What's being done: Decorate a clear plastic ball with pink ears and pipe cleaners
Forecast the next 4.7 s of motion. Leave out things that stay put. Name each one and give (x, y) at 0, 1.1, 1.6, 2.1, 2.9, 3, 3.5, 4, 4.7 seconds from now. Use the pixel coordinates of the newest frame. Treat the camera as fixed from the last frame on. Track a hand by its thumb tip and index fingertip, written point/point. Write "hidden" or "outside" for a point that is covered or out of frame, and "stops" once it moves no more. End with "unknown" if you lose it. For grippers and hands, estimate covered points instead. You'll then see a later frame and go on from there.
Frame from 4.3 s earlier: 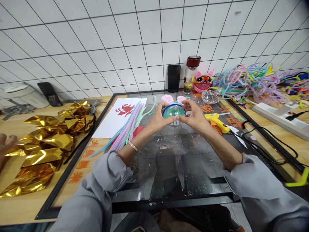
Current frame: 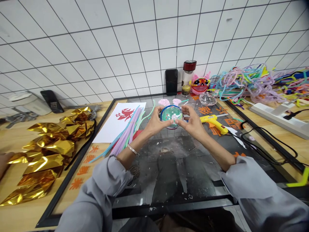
yellow hot glue gun: (213, 122) (213, 122) (213, 122) (210, 117) (205, 106) stops
left hand: (173, 121)/(164, 108) (173, 118)/(163, 109) (170, 113)/(164, 106) (166, 108)/(165, 104) (169, 109)/(169, 109) stops
right hand: (174, 121)/(180, 108) (173, 120)/(178, 108) (181, 114)/(184, 104) unknown

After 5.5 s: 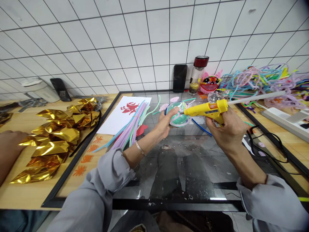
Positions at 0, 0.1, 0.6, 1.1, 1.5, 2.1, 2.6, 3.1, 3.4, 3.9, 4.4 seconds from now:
yellow hot glue gun: (211, 110) (210, 110) (211, 108) (217, 116) (221, 123) stops
left hand: (178, 108)/(176, 107) (177, 107)/(176, 107) (178, 107)/(174, 106) (178, 111)/(172, 107) (182, 117)/(173, 109) (183, 116)/(176, 109) (183, 116)/(176, 109) (183, 116)/(176, 110) (183, 116)/(175, 110) (183, 117)/(176, 110) (184, 120)/(178, 109)
right hand: (209, 116)/(211, 115) (210, 116)/(212, 115) (208, 115)/(214, 119) (214, 121)/(220, 125) (200, 119)/(205, 108) (184, 125)/(188, 108) (183, 125)/(188, 108) (182, 125)/(189, 109) (180, 125)/(188, 108) (179, 123)/(188, 109) (180, 122)/(189, 109)

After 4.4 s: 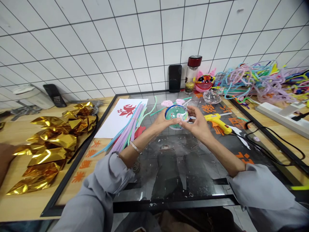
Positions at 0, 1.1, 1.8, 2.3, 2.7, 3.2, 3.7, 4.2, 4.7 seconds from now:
left hand: (181, 119)/(175, 109) (181, 119)/(176, 109) (181, 122)/(175, 108) (181, 122)/(175, 109) (181, 125)/(174, 108) (181, 126)/(173, 107) (180, 125)/(174, 107) (180, 127)/(174, 107) (179, 127)/(173, 107)
right hand: (177, 122)/(186, 108) (181, 122)/(187, 109) (180, 122)/(187, 109) (180, 122)/(187, 110) (180, 124)/(189, 112) stops

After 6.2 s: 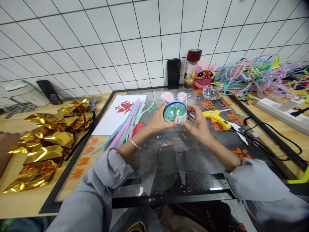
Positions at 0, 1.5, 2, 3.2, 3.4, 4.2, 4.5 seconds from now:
right hand: (179, 123)/(187, 108) (177, 124)/(184, 109) (177, 121)/(185, 110) (179, 121)/(187, 109) (181, 120)/(186, 114) (180, 120)/(176, 115) (180, 119)/(176, 117)

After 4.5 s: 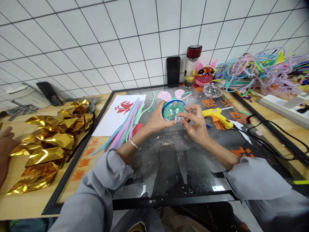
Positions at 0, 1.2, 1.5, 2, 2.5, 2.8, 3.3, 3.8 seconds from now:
right hand: (180, 119)/(176, 116) (177, 122)/(187, 106) (177, 121)/(188, 106) (178, 121)/(188, 107) stops

